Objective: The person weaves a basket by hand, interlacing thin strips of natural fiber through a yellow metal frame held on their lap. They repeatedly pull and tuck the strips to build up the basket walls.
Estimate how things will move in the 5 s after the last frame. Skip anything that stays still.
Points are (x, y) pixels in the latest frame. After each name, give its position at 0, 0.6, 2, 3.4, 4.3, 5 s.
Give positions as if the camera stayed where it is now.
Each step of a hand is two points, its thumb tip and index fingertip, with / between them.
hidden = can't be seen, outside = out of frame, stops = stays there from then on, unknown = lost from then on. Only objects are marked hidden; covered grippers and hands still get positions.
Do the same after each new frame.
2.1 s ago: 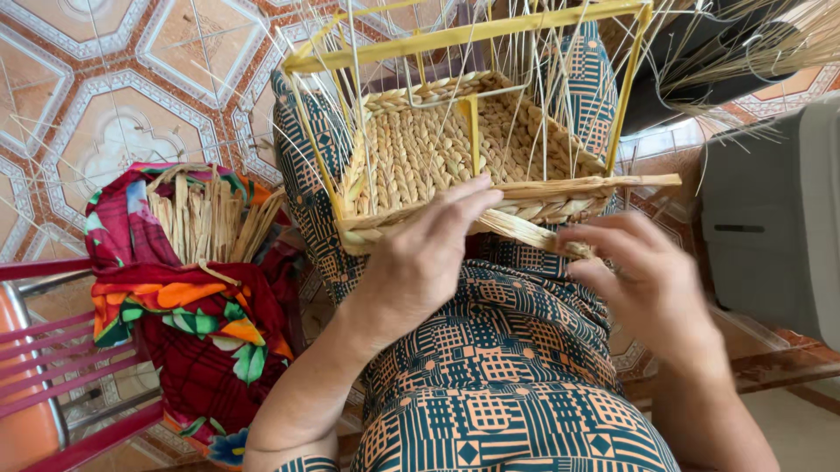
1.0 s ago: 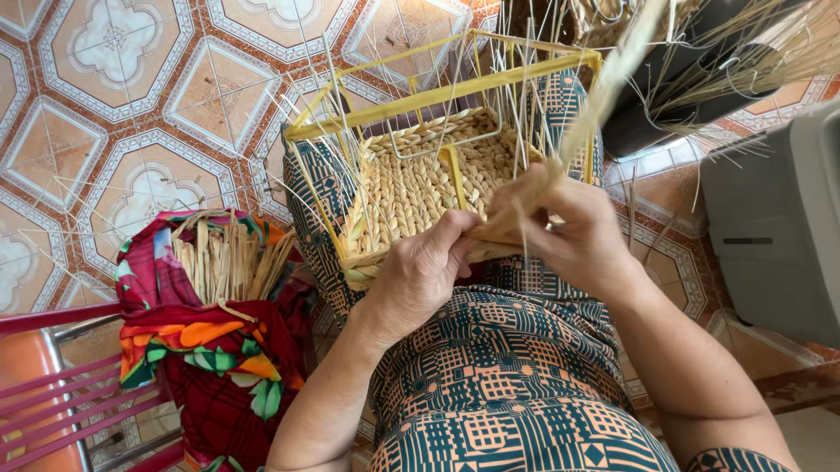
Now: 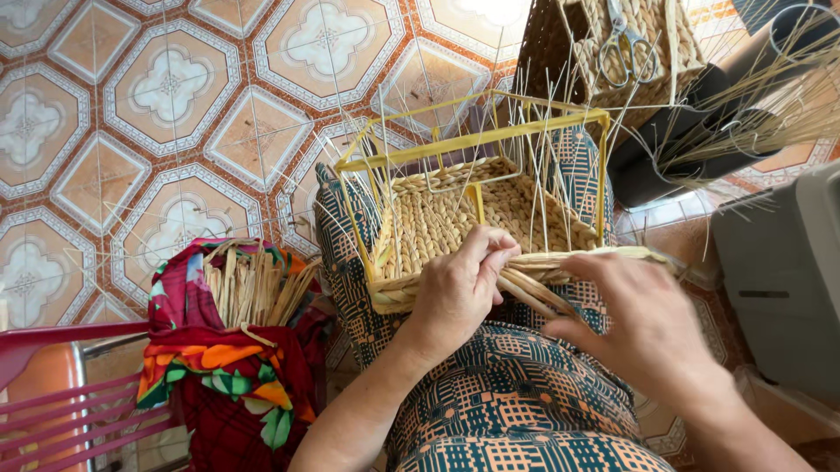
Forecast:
long pale fiber strip: (591, 258) (569, 191) (568, 287) (602, 341) (621, 254) (624, 279)
tan fiber strip: (535, 294) (567, 238) (597, 258) (665, 202) (569, 306) (634, 195)
left hand: (510, 254)/(509, 247) (519, 253)/(511, 250) (538, 270)/(528, 249) (546, 259)/(542, 257) (554, 275)/(547, 234) (568, 271)/(556, 265)
right hand: (553, 315)/(568, 257) (557, 280)/(548, 258) (577, 320)/(588, 289) (645, 264)/(622, 270) (574, 332)/(601, 287) (579, 267)/(576, 239)

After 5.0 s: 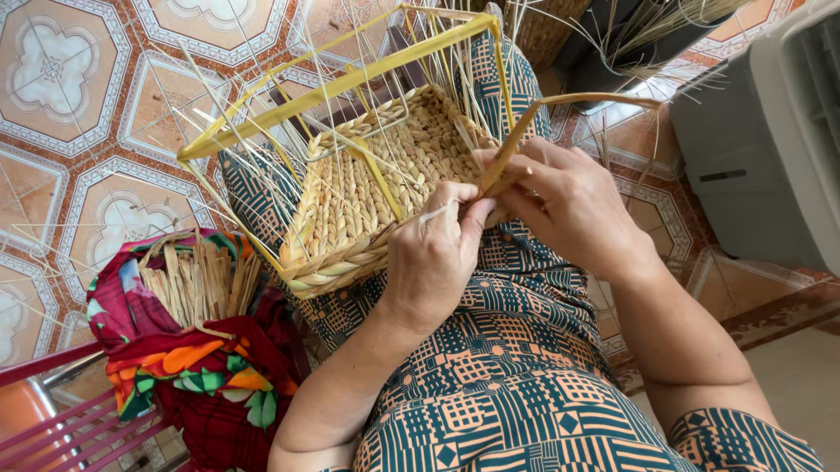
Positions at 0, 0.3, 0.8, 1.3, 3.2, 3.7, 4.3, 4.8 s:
long pale fiber strip: (541, 201) (545, 211) (552, 226) (535, 217) (498, 65) (505, 72) (625, 137) (707, 210)
tan fiber strip: (545, 102) (584, 133) (520, 185) (539, 174) (596, 213) (596, 213) (596, 213) (553, 199)
left hand: (488, 202)/(474, 199) (490, 199)/(482, 190) (501, 197)/(507, 175) (473, 198)/(463, 182) unknown
right hand: (500, 195)/(492, 165) (527, 176)/(527, 169) (535, 200)/(549, 164) (562, 197)/(583, 167) (554, 121)/(542, 120) (567, 135)/(553, 129) (634, 127)/(625, 119) (673, 202)/(648, 176)

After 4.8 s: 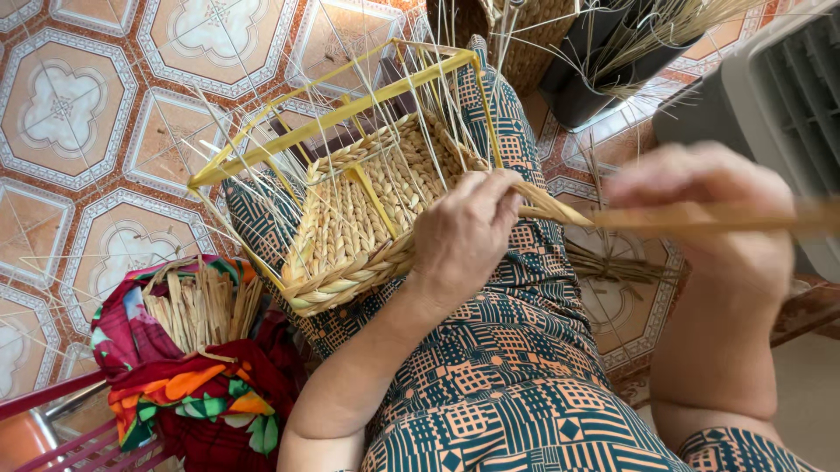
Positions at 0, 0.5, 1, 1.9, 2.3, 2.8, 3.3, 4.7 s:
long pale fiber strip: (682, 218) (371, 112) (377, 100) (367, 156) (356, 146) (352, 129) (326, 243) (326, 327)
tan fiber strip: (541, 214) (514, 194) hidden hidden hidden hidden hidden hidden
left hand: (519, 196)/(516, 188) (494, 181)/(501, 182) (481, 181)/(494, 167) (475, 234)/(486, 220) (471, 193)/(470, 185) (416, 227)/(442, 207) (444, 235)/(435, 230) (490, 212)/(482, 204)
right hand: (648, 211)/(624, 189) (528, 194)/(528, 182) (505, 168)/(512, 156) (513, 206)/(500, 167) (495, 181)/(492, 171) (483, 186)/(478, 179) (485, 186)/(494, 178) (476, 183)/(475, 178)

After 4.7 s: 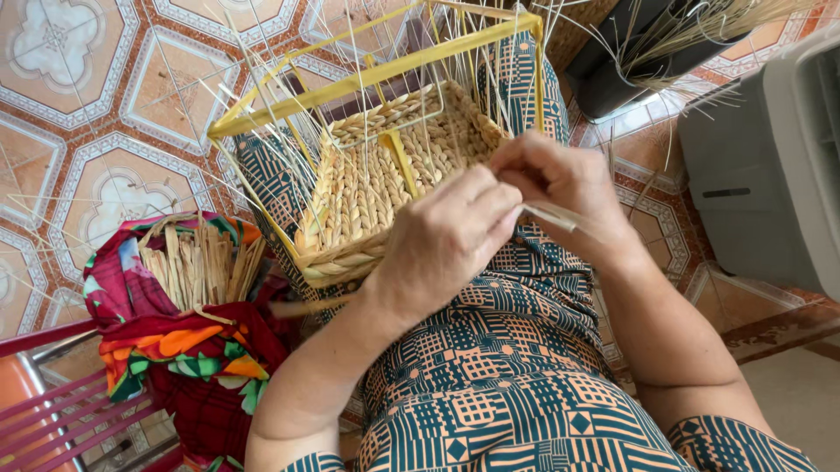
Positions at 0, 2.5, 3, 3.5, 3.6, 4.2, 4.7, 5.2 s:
woven basket with yellow metal frame: (396, 151) (421, 152) (396, 154) (395, 155) (395, 158) stops
long pale fiber strip: (335, 302) hidden (306, 289) (322, 289) (321, 304) (322, 299) (306, 324) (309, 336)
tan fiber strip: hidden hidden hidden hidden hidden hidden (314, 171) (332, 228)
right hand: (501, 170)/(501, 164) (592, 169)/(584, 167) (503, 186)/(509, 177) (510, 231)/(521, 218) (507, 216)/(514, 207) (516, 166)/(513, 158) (478, 193)/(479, 182) (466, 201)/(461, 191)

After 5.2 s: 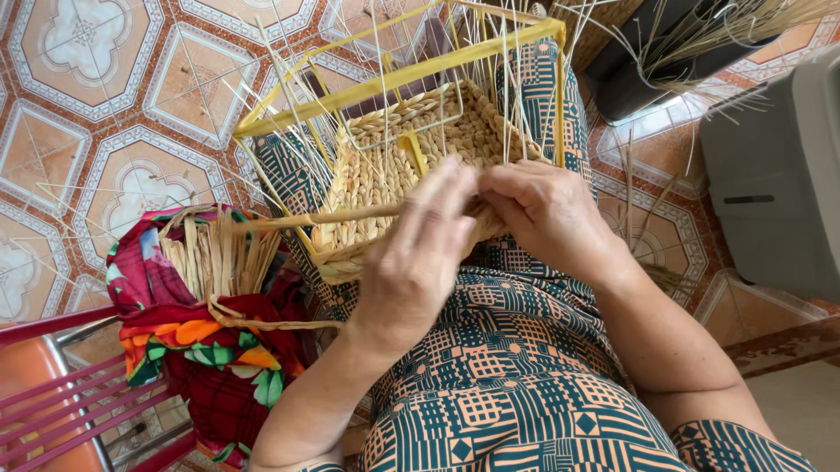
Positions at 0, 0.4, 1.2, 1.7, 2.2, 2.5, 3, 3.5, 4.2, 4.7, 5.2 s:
woven basket with yellow metal frame: (417, 151) (422, 143) (422, 140) (423, 141) (422, 142) (424, 138) (429, 144) (432, 143) (438, 144) (428, 141) (433, 146)
long pale fiber strip: (322, 324) (336, 297) (331, 160) (332, 209) (367, 236) (284, 305) (309, 296) (311, 307) (386, 285) (383, 276) (257, 200)
tan fiber strip: (348, 215) (355, 239) (320, 263) (417, 251) (433, 241) (426, 185) (412, 83) (466, 115) (347, 244) (341, 232) (302, 238)
left hand: (467, 217)/(459, 189) (458, 237)/(455, 209) (458, 178)/(458, 162) (404, 245)/(405, 213) (426, 263)/(404, 221) (416, 240)/(424, 209) (442, 196)/(432, 189) (416, 199)/(403, 199) (231, 306)/(209, 301) (399, 280)/(397, 268) (428, 229)/(419, 215)
right hand: (484, 193)/(480, 182) (498, 166)/(503, 154) (484, 182)/(482, 168) (466, 188)/(456, 179) (465, 182)/(474, 173) (475, 187)/(473, 169) (463, 181)/(475, 161) (453, 193)/(454, 183) (467, 190)/(462, 162) (458, 224)/(431, 184) (444, 206)/(436, 187)

